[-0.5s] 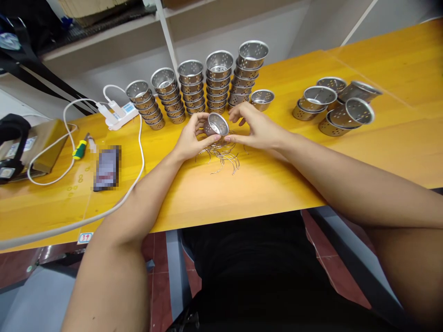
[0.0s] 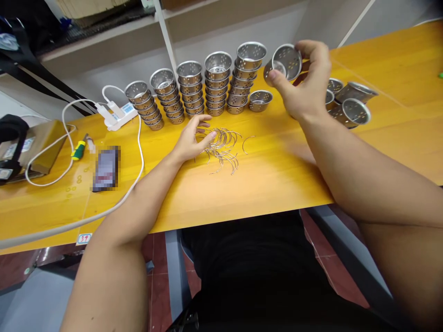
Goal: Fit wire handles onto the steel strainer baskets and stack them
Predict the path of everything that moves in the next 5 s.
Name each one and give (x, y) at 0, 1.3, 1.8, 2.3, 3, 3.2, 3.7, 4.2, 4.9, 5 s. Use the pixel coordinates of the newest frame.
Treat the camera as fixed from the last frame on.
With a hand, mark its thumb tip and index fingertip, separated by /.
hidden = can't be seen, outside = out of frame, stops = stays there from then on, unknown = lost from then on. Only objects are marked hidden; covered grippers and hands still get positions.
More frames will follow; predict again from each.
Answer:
perforated steel strainer basket: (284, 64) (263, 92) stops
perforated steel strainer basket: (327, 98) (327, 98) (307, 100) (300, 91) (221, 128) (216, 126) (215, 127) (213, 127) (207, 125) (211, 127)
perforated steel strainer basket: (303, 112) (303, 112) (299, 112) (292, 104) (212, 136) (207, 137) (205, 137) stops
left hand: (215, 136)/(212, 120) (214, 140)/(215, 123) (215, 141)/(215, 124) (214, 141)/(215, 124) (227, 154)/(222, 114) (224, 151)/(218, 114) (219, 147)/(217, 115) (219, 147)/(217, 115) (217, 140)/(206, 113) (220, 144)/(210, 115)
right hand: (263, 85)/(280, 55) (283, 100)/(307, 80) (279, 96)/(295, 97) (280, 117)/(294, 92) (206, 149)/(213, 115) (208, 152)/(209, 132) (219, 148)/(215, 141) (220, 143)/(225, 134) (223, 148)/(225, 135) (221, 150)/(218, 125)

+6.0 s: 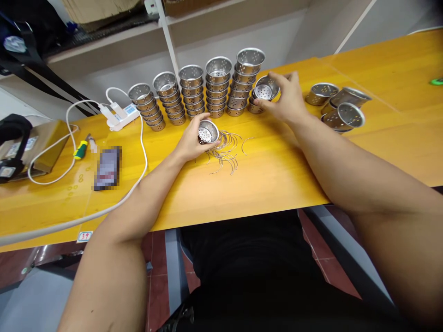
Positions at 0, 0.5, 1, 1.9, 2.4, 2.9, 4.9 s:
perforated steel strainer basket: (207, 133) (207, 133) (209, 134) (210, 134) (204, 128) (217, 134) (270, 83)
left hand: (219, 149)/(210, 115) (219, 148)/(208, 112) (220, 149)/(212, 121) (223, 147)/(215, 124) (218, 141)/(206, 117) (227, 149)/(210, 110) (215, 144)/(212, 117)
right hand: (249, 103)/(260, 78) (251, 102)/(260, 84) (217, 146)/(212, 144) (212, 147)/(220, 139) (219, 146)/(224, 138) (215, 153)/(210, 122) unknown

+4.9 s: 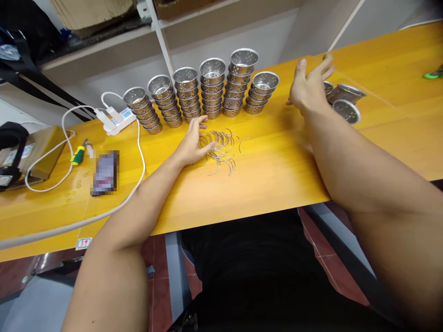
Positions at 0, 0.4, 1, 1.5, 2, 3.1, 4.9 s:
perforated steel strainer basket: (327, 89) (328, 65) (207, 127) (206, 127) (208, 130) (200, 126) (268, 74)
left hand: (212, 146)/(207, 119) (212, 145)/(208, 120) (214, 148)/(205, 111) (214, 143)/(206, 115) (212, 143)/(208, 117) (210, 140)/(195, 115) (212, 143)/(211, 129)

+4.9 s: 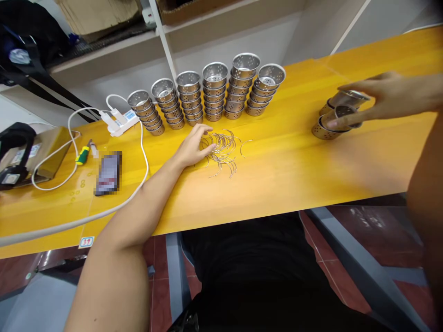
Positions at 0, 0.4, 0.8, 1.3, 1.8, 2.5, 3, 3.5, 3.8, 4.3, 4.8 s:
perforated steel strainer basket: (342, 116) (315, 117) (277, 125) (296, 121) (226, 127) (202, 130) (203, 129) (200, 124) (197, 122) (205, 126) (281, 60)
perforated steel strainer basket: (325, 130) (309, 131) (271, 138) (289, 131) (217, 137) (196, 140) (196, 136) (192, 133) (190, 132) (197, 138) (199, 135)
perforated steel strainer basket: (348, 99) (324, 95) (268, 111) (280, 113) stops
perforated steel strainer basket: (327, 110) (308, 109) (266, 121) (276, 122) stops
left hand: (213, 145)/(213, 131) (214, 145)/(213, 132) (212, 147)/(213, 134) (212, 147)/(213, 134) (230, 157)/(222, 117) (214, 142)/(206, 115) (211, 143)/(205, 114) (208, 141)/(199, 110) (206, 139)/(192, 109) (212, 147)/(201, 113) (212, 146)/(202, 115)

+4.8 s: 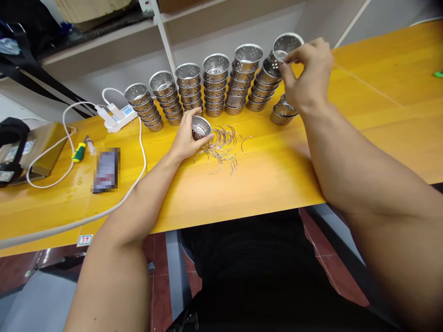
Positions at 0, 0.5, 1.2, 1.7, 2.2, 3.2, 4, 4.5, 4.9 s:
perforated steel strainer basket: (287, 50) (278, 58) stops
perforated steel strainer basket: (201, 128) (201, 129) (203, 128) (205, 131) (205, 132) (203, 126) (200, 124) (214, 138) (221, 151)
perforated steel strainer basket: (286, 106) (286, 106) (286, 106) (286, 106) (286, 106) (286, 106) (286, 106) (242, 115) (226, 123)
left hand: (213, 141)/(202, 109) (213, 140)/(203, 112) (215, 144)/(203, 115) (219, 146)/(209, 121) (217, 145)/(207, 121) (216, 141)/(203, 115) (212, 137)/(197, 112) (221, 159)/(217, 128) (223, 170)/(228, 142)
right hand: (272, 62)/(280, 66) (258, 87)/(268, 58) (234, 103)/(232, 95) (208, 144)/(207, 140) (207, 148)/(206, 143) (201, 141)/(214, 136) (286, 107)/(299, 83) (246, 136)/(236, 113) (222, 146)/(231, 137)

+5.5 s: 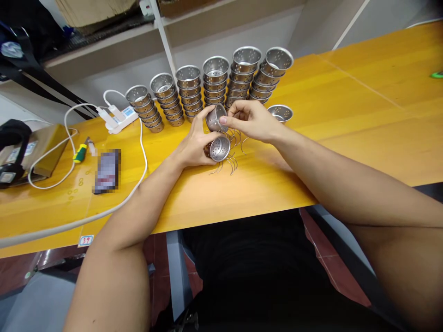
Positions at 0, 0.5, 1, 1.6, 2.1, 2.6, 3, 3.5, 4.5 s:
perforated steel strainer basket: (218, 148) (217, 147) (214, 139) (217, 137) (227, 114) (224, 117) (231, 110) (328, 56) (285, 91)
perforated steel strainer basket: (217, 118) (215, 117) (207, 113) (205, 112) (214, 120) (215, 123) (220, 118) (311, 68) (278, 101)
left hand: (224, 165)/(223, 137) (223, 166)/(221, 136) (219, 158)/(214, 126) (220, 156)/(214, 120) (223, 156)/(218, 136) (226, 157)/(222, 139) (228, 159)/(228, 134) (217, 145)/(219, 126) (218, 144)/(219, 129)
right hand: (217, 125)/(230, 123) (223, 123)/(231, 123) (228, 149)/(227, 132) (212, 157)/(201, 126) (225, 130)/(219, 96) (231, 133)/(216, 109) (226, 138)/(214, 99) (299, 77)/(324, 43) (276, 125)/(282, 113)

